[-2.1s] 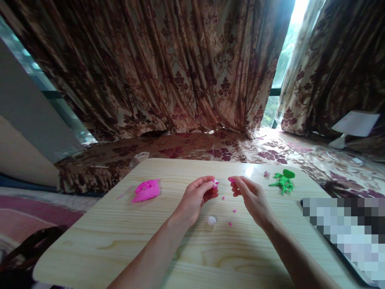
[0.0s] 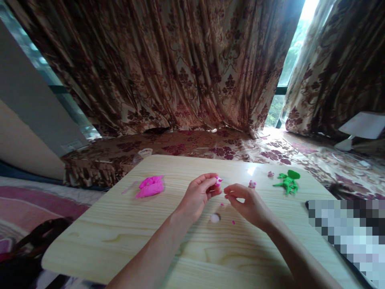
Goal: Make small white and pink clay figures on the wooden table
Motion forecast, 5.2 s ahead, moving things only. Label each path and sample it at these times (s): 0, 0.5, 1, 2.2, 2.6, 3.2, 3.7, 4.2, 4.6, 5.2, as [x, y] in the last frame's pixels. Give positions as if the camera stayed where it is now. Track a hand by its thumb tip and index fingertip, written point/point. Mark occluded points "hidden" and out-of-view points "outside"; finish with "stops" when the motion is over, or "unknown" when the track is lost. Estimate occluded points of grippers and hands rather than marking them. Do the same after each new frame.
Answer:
white and pink clay figure: [218, 181] [220, 183] [221, 184] [222, 182] [221, 180] [222, 181] [224, 179] [221, 180] [227, 184] [223, 182]
left hand: [217, 180]/[218, 177] [219, 181]/[221, 179] [220, 181]/[223, 180] [220, 181]/[222, 176] [218, 179]/[222, 177] [218, 179]/[223, 178] [220, 180]/[225, 175] [218, 180]/[226, 180] [225, 186]/[229, 181] [220, 181]/[226, 181]
right hand: [232, 196]/[225, 193] [235, 193]/[224, 178] [235, 194]/[222, 178] [241, 192]/[225, 177] [240, 193]/[225, 179] [241, 193]/[226, 178] [240, 192]/[227, 176] [239, 192]/[225, 179] [234, 185]/[233, 188] [238, 188]/[229, 179]

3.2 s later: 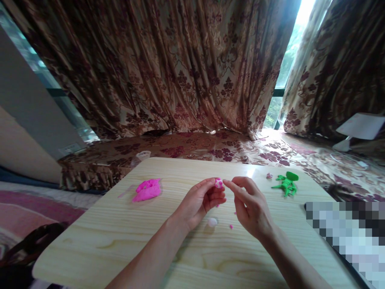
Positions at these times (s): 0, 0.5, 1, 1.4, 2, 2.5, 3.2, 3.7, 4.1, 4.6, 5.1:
white and pink clay figure: [219, 184] [221, 182] [219, 183] [226, 188] [221, 186] [219, 185] [222, 187] [207, 179] [204, 180] [218, 185] [212, 192]
left hand: [215, 182]/[220, 181] [217, 183]/[223, 178] [215, 183]/[223, 183] [223, 189]/[227, 184] [217, 184]/[223, 184] [215, 182]/[222, 183] [218, 185]/[223, 186] [206, 176]/[211, 175] [204, 176]/[209, 174] [216, 185]/[217, 179] [211, 176]/[216, 173]
right hand: [238, 196]/[223, 181] [237, 195]/[224, 179] [236, 195]/[222, 182] [231, 188]/[230, 192] [235, 191]/[226, 182] [232, 196]/[221, 184] [231, 191]/[226, 189] [235, 193]/[230, 193] [227, 197]/[225, 201] [233, 186]/[230, 185] [234, 185]/[232, 184]

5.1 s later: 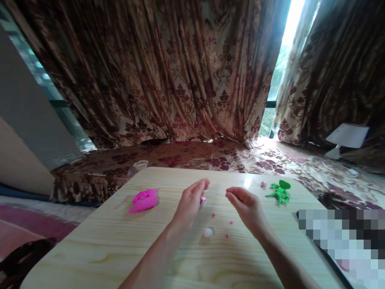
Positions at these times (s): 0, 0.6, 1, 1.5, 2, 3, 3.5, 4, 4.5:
left hand: [207, 185]/[212, 182] [203, 178]/[223, 178] [206, 181]/[221, 182] [196, 178]/[202, 179] [208, 181]/[217, 184] [207, 180]/[223, 183] [206, 180]/[222, 184] [208, 182]/[221, 187] [207, 181]/[216, 183]
right hand: [229, 194]/[227, 193] [223, 204]/[211, 193] [225, 203]/[212, 193] [215, 213]/[214, 211] [220, 207]/[218, 211] [231, 201]/[219, 189] [231, 201]/[218, 189] [243, 200]/[233, 198] [236, 221]/[235, 224]

